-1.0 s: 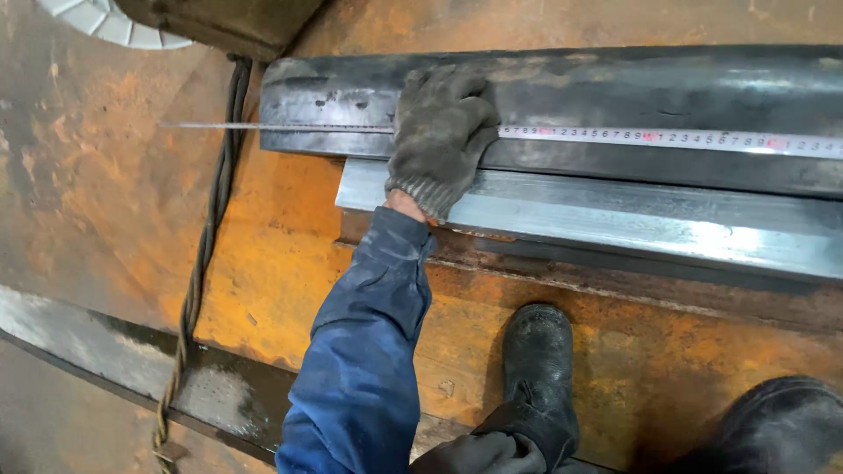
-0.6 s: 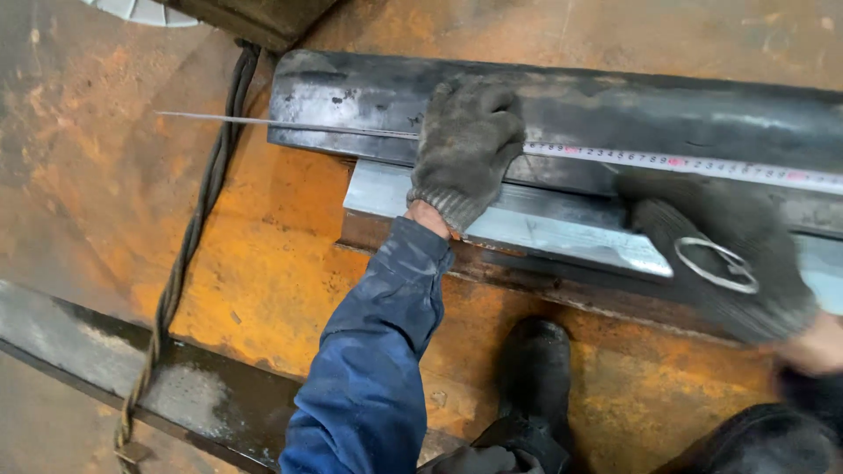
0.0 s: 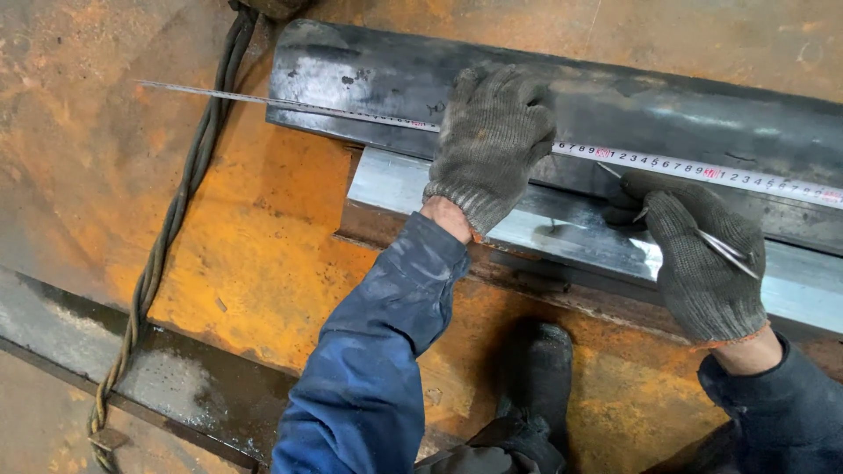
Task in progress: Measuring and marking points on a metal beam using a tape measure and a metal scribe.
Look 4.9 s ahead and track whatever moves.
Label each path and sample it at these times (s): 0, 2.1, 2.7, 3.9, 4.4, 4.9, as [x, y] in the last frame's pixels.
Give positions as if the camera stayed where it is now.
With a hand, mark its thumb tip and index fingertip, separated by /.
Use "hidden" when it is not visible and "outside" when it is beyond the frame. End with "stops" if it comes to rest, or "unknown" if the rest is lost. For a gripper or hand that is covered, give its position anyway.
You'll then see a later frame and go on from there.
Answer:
white measuring tape strip: [558, 147] [440, 122] [565, 145] [567, 143] [589, 140] [609, 141]
metal scribe with looped end: [705, 237] hidden [703, 251] [763, 228] [708, 141] [718, 145]
left hand: [551, 144]/[545, 131] [553, 140]/[558, 110] [553, 142]/[551, 128] [559, 141]/[556, 125] [567, 141]/[561, 130] [574, 141]/[574, 126]

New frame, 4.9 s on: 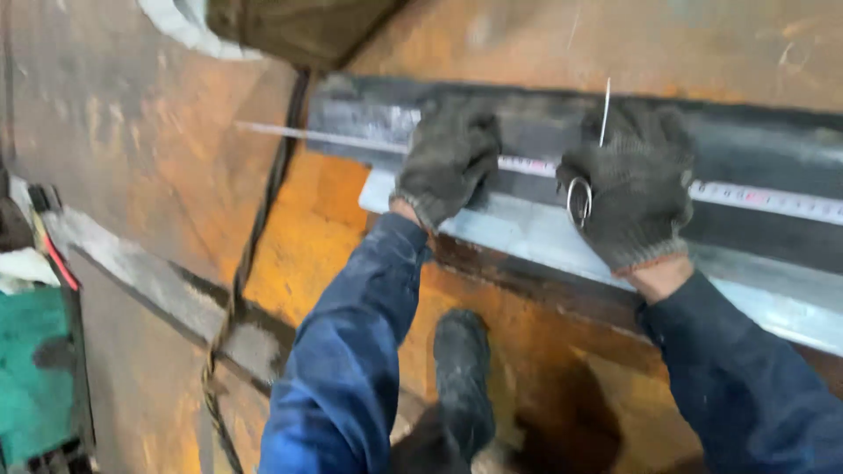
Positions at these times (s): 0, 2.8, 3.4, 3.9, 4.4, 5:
white measuring tape strip: [511, 163] [448, 156] [461, 161] [468, 163] [471, 161] [464, 160]
metal scribe with looped end: [593, 165] [565, 150] [569, 172] [578, 180] [597, 172] [580, 177]
left hand: [493, 164]/[490, 152] [304, 134]/[317, 132] [303, 134]/[311, 143] [304, 135]/[311, 133] [301, 133]/[312, 147] [310, 132]/[322, 139]
right hand: [566, 173]/[570, 171] [536, 178]/[542, 161] [530, 175]/[540, 164] [538, 177]/[552, 164] [563, 182]/[573, 168] [544, 174]/[555, 175]

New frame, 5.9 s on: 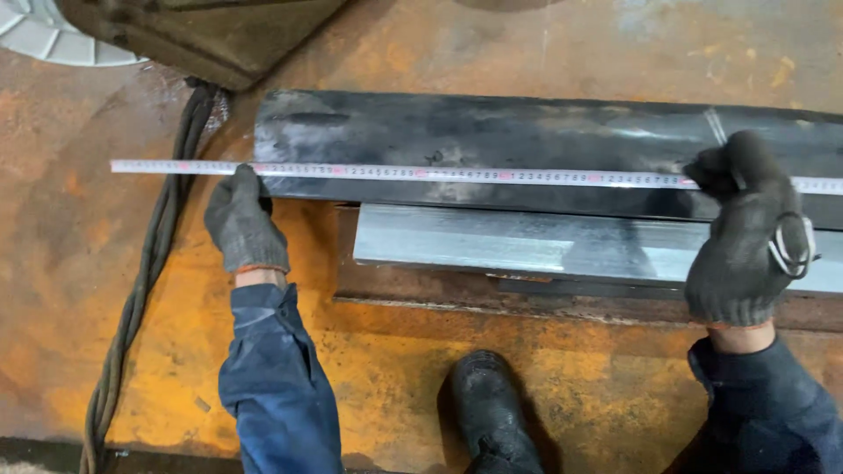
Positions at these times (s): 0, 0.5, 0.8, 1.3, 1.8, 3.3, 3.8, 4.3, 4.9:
metal scribe with looped end: [777, 230] [669, 275] [633, 273] [604, 278] [595, 276] [585, 275] [549, 267] [387, 229] [379, 228]
right hand: [751, 192]/[740, 149] [635, 237]/[636, 211] [610, 240]/[613, 208] [585, 243]/[591, 211] [574, 247]/[581, 215] [564, 240]/[571, 222] [527, 250]/[528, 229] [349, 215]/[341, 197] [342, 216]/[335, 199]

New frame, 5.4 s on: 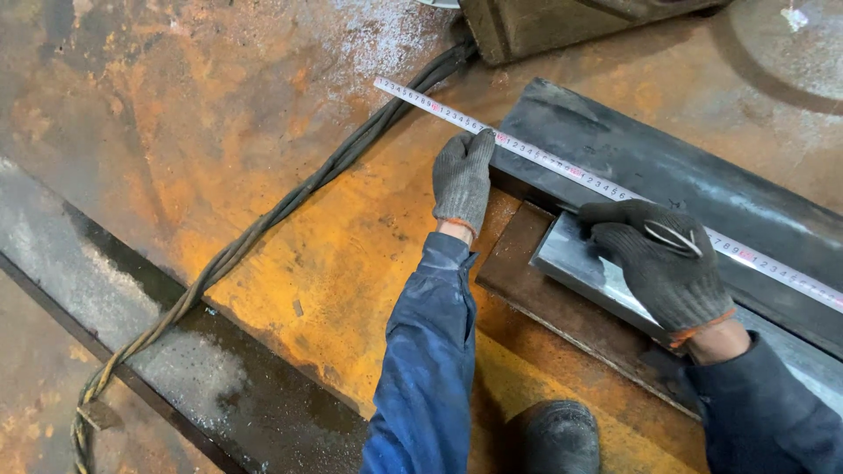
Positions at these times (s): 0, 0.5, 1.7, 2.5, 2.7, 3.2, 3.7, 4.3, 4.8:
metal scribe with looped end: [655, 230] [679, 229] [656, 228] [670, 226] [645, 227] [611, 217] [610, 219] [616, 210] [631, 213]
right hand: [599, 237]/[583, 218] [619, 218]/[609, 197] [599, 225]/[587, 208] [610, 219]/[596, 200] [590, 210]/[581, 191] [569, 203]/[562, 182] [569, 201]/[564, 182] [567, 201]/[558, 185] [578, 204]/[566, 187]

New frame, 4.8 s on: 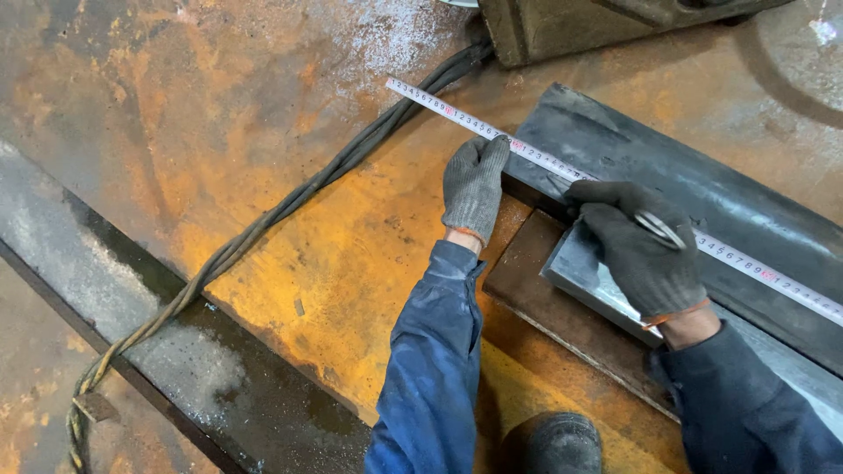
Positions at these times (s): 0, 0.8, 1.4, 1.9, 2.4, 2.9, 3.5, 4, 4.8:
white measuring tape strip: [764, 274] [633, 201] [768, 269] stops
metal scribe with looped end: [645, 221] [690, 213] [676, 214] [675, 219] [673, 218] stops
left hand: [503, 140]/[505, 149] [497, 135]/[499, 145] [493, 133]/[497, 140] [487, 141]/[488, 134] stops
right hand: [590, 210]/[578, 191] [647, 188]/[668, 186] [637, 196]/[658, 189] [639, 200]/[655, 199] stops

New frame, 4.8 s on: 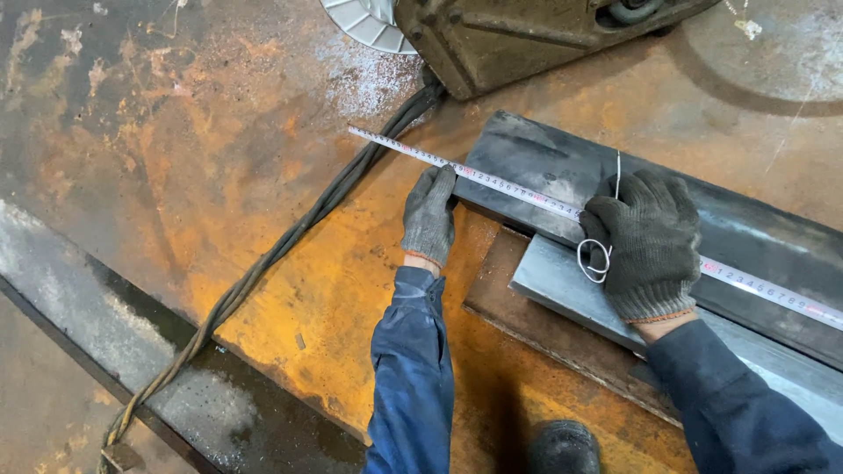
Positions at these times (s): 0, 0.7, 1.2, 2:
white measuring tape strip: [710, 267] [738, 277] outside outside
metal scribe with looped end: [610, 226] [624, 234] outside outside
left hand: [446, 172]/[450, 166] [532, 210]/[511, 191] [820, 437]/outside outside
right hand: [580, 215]/[594, 211] [636, 228]/[639, 224] outside outside

